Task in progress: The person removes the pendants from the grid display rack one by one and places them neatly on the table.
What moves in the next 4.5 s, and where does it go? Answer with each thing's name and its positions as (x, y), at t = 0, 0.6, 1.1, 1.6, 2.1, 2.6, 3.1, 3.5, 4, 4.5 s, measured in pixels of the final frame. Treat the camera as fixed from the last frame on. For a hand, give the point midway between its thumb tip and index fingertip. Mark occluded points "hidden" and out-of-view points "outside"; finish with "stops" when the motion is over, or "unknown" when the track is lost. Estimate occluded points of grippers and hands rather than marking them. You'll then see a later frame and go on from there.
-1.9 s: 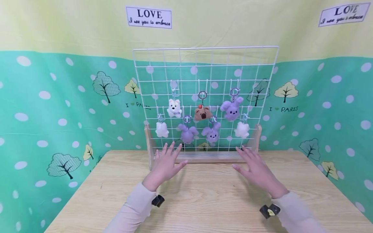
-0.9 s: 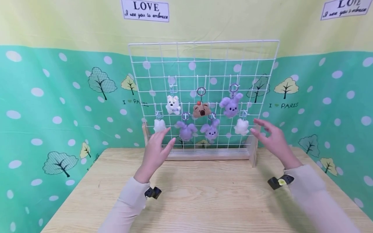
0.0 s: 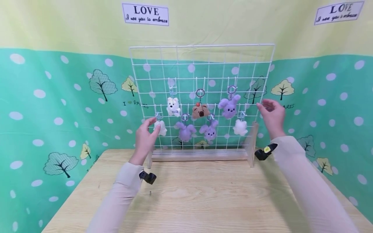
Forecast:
white bear plush pendant: (161, 128) (161, 128) (162, 128) (163, 127) (164, 126) (161, 128) (164, 132) (168, 141) (166, 151) (165, 159)
left hand: (155, 121) (153, 117) (157, 115) (157, 114) (157, 114) (155, 114) (159, 119) (164, 127) (162, 139) (162, 148)

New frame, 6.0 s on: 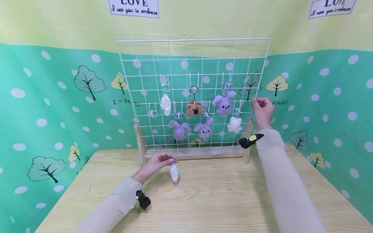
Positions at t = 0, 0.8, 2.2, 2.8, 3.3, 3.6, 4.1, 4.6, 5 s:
white bear plush pendant: (174, 173) (185, 171) (192, 176) stops
left hand: (172, 162) (183, 159) (194, 164) (188, 162) (173, 144) (165, 132) (155, 113) (158, 91) (163, 87)

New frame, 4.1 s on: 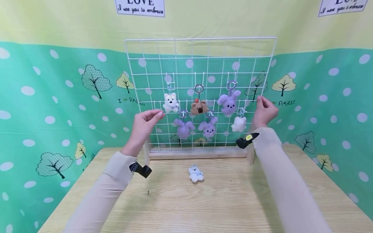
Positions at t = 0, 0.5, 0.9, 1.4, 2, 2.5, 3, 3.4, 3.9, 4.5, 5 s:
white bear plush pendant: (171, 102) (171, 102) (172, 101) (172, 101) (172, 109) (173, 134) (175, 155) (176, 169) (179, 178) (183, 175) (182, 175)
left hand: (160, 112) (163, 90) (167, 86) (167, 86) (168, 93) (168, 120) (171, 145) (171, 160) (176, 168) (182, 163) (181, 163)

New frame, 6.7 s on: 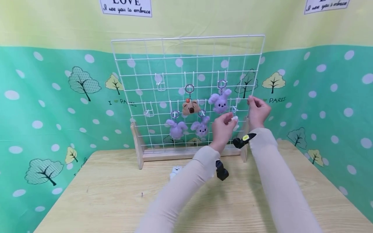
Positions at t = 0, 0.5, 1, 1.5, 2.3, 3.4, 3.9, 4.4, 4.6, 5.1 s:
white bear plush pendant: (235, 123) (238, 123) (238, 122) (238, 126) (193, 142) (161, 177) stops
left hand: (234, 116) (235, 110) (234, 110) (236, 112) (187, 132) (157, 166) (157, 165) (158, 164) (158, 165) (161, 139)

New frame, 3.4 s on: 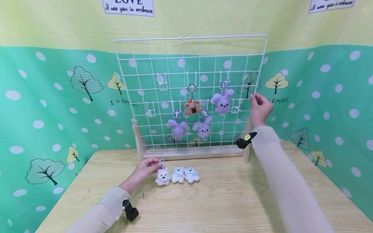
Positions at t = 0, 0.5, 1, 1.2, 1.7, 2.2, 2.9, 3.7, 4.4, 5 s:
purple bunny plush pendant: (178, 130) (178, 130) (178, 130) (178, 130) (178, 130) (178, 130) (180, 129) (178, 128) (174, 135) (159, 152)
left hand: (159, 166) (159, 165) (160, 163) (160, 165) (163, 139) (170, 116) (172, 112) (169, 113) (162, 119) (146, 138)

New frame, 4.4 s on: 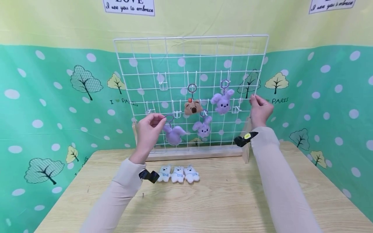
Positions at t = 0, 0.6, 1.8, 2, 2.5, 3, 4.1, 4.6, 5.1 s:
purple bunny plush pendant: (174, 135) (159, 152) (159, 193) (163, 201) (156, 202) (162, 197) (165, 198) stops
left hand: (162, 119) (146, 138) (147, 176) (152, 182) (149, 183) (158, 179) (170, 161) (191, 133) (199, 119)

